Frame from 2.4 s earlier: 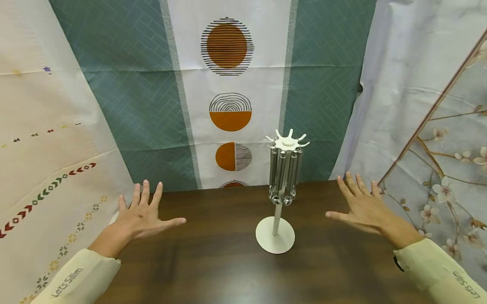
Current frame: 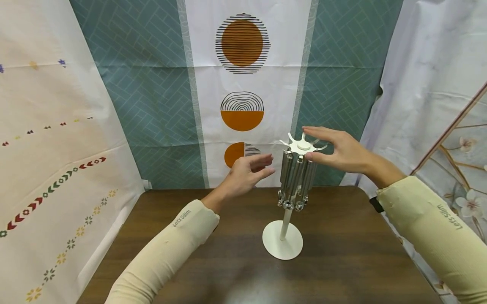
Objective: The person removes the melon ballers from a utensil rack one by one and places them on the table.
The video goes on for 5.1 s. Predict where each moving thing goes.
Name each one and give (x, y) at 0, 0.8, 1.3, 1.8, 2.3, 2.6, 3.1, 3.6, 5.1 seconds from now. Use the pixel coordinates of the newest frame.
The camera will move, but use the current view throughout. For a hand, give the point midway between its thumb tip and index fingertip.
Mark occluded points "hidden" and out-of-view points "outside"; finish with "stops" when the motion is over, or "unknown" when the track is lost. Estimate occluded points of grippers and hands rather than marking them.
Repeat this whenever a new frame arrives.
large steel scoop: hidden (284, 179) (276, 176) (264, 182) (253, 194) (252, 208) (252, 223) (254, 233) (253, 238)
left hand: (271, 164) (287, 167) (278, 163) (264, 169) (255, 182) (253, 191) (251, 205) (251, 215) (261, 191)

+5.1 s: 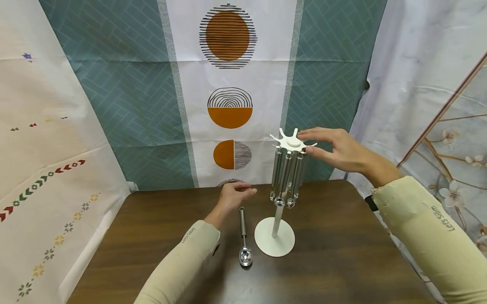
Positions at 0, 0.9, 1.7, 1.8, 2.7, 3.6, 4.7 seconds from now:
small oval steel melon baller: hidden (276, 173) (267, 169) (265, 169) (242, 186) (232, 212) (230, 229)
left hand: (251, 189) (274, 171) (266, 167) (264, 167) (242, 184) (232, 207) (229, 224)

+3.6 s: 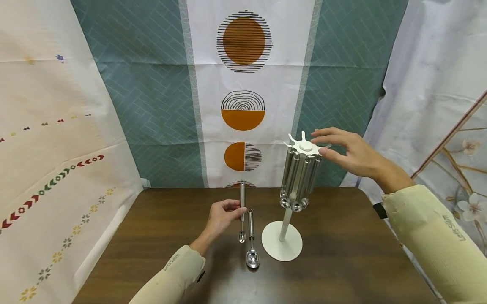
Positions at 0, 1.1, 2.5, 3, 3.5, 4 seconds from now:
small oval steel melon baller: (242, 212) (239, 229) (239, 236) stops
left hand: (241, 207) (238, 225) (243, 220) (262, 200) (279, 177) (287, 172)

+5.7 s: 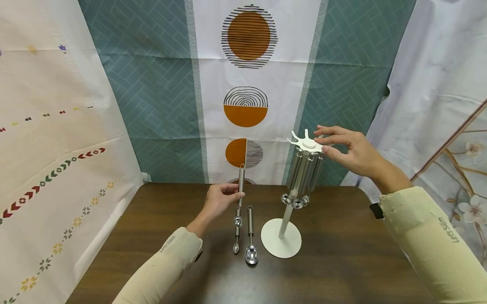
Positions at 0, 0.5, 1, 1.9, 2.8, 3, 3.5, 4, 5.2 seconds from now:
round steel melon baller: (240, 196) (226, 217) (224, 229) (225, 232) (225, 236) stops
round steel melon baller: hidden hidden hidden hidden hidden hidden (290, 176) (291, 176) (266, 182)
left hand: (240, 192) (227, 212) (224, 223) (224, 226) (239, 209) (253, 197) (276, 180) (291, 178) (265, 183)

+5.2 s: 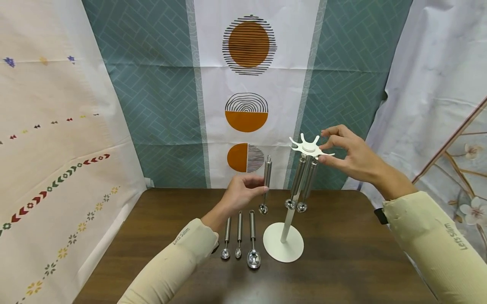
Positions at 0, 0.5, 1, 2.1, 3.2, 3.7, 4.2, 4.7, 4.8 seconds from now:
round steel melon baller: (266, 185) (245, 198) (232, 206) (219, 227) (213, 233) (215, 232) (218, 238) stops
left hand: (266, 186) (246, 197) (233, 206) (219, 225) (213, 231) (214, 232) (219, 220) (235, 207) (238, 205)

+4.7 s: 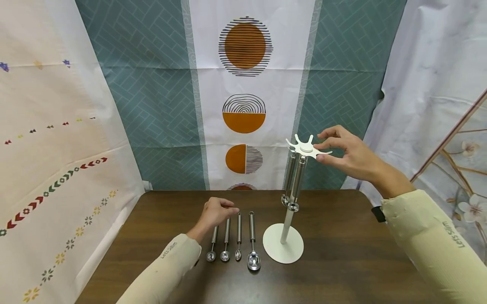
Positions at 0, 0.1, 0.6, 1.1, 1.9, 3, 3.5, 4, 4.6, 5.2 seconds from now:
fluted steel melon baller: (288, 177) (288, 177) (288, 177) (288, 177) (288, 176) (272, 177) (256, 191) (244, 202) (223, 215) (209, 227)
left hand: (234, 209) (237, 207) (253, 199) (268, 186) (286, 176) (271, 177) (257, 189) (243, 200) (223, 210) (208, 222)

